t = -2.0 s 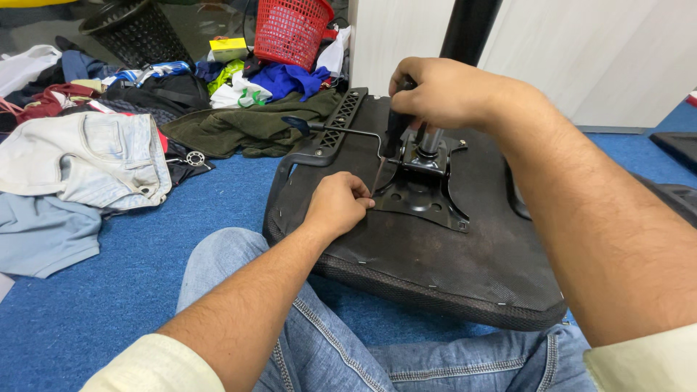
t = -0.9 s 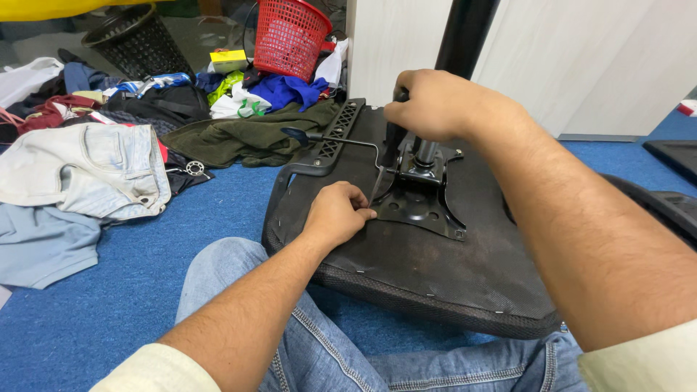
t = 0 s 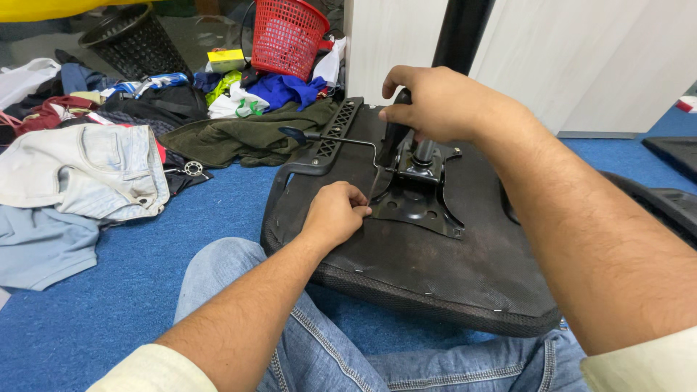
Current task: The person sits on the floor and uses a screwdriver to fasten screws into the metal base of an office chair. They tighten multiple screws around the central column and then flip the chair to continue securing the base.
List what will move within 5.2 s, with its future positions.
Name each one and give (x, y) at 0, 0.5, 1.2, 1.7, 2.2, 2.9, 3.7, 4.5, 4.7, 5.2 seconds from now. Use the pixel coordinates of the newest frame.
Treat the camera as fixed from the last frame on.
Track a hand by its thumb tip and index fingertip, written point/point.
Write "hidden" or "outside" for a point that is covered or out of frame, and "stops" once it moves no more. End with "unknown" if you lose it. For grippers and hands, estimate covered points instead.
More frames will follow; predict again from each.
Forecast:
black-handled screwdriver: (389, 147) (390, 147) (390, 144) (390, 145) (386, 146) (386, 147) (383, 146) (378, 147) (388, 145) (373, 148)
right hand: (391, 116)/(398, 99) (395, 123)/(394, 109) (387, 111)/(393, 104) (399, 117)/(395, 104) (385, 116)/(407, 109) (384, 120)/(384, 109) (378, 130)/(386, 112) (371, 124)/(380, 111) (377, 118)/(399, 110) (369, 125)/(373, 109)

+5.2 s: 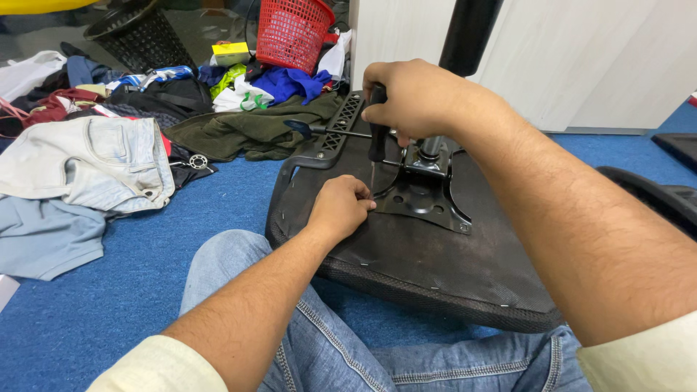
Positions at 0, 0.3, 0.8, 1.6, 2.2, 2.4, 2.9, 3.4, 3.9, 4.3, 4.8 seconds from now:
right hand: (374, 117)/(377, 100) (370, 112)/(394, 95) (374, 113)/(386, 105) (367, 110)/(378, 103) (376, 115)/(379, 101) (374, 112)/(384, 104) (378, 110)/(386, 103) (384, 107)/(408, 98) (375, 106)/(385, 101) (382, 106)/(392, 96) (367, 114)/(377, 99)

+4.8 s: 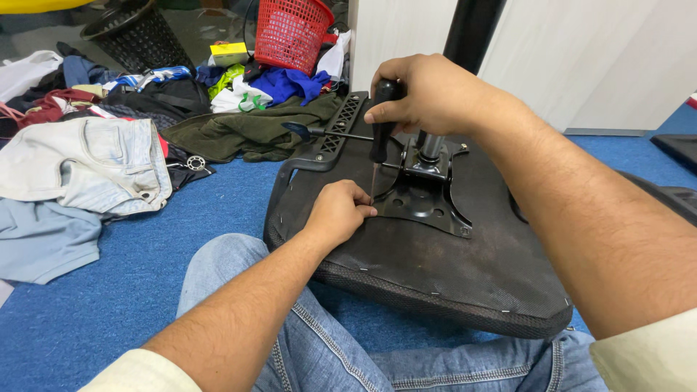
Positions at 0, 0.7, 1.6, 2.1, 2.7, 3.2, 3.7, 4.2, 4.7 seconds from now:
right hand: (367, 118)/(378, 103) (368, 115)/(376, 106) (387, 121)/(374, 94) (385, 112)/(390, 86) (373, 106)/(405, 91) (367, 109)/(359, 90) (360, 104)/(373, 81) (354, 107)/(366, 96) (337, 68)/(353, 93)

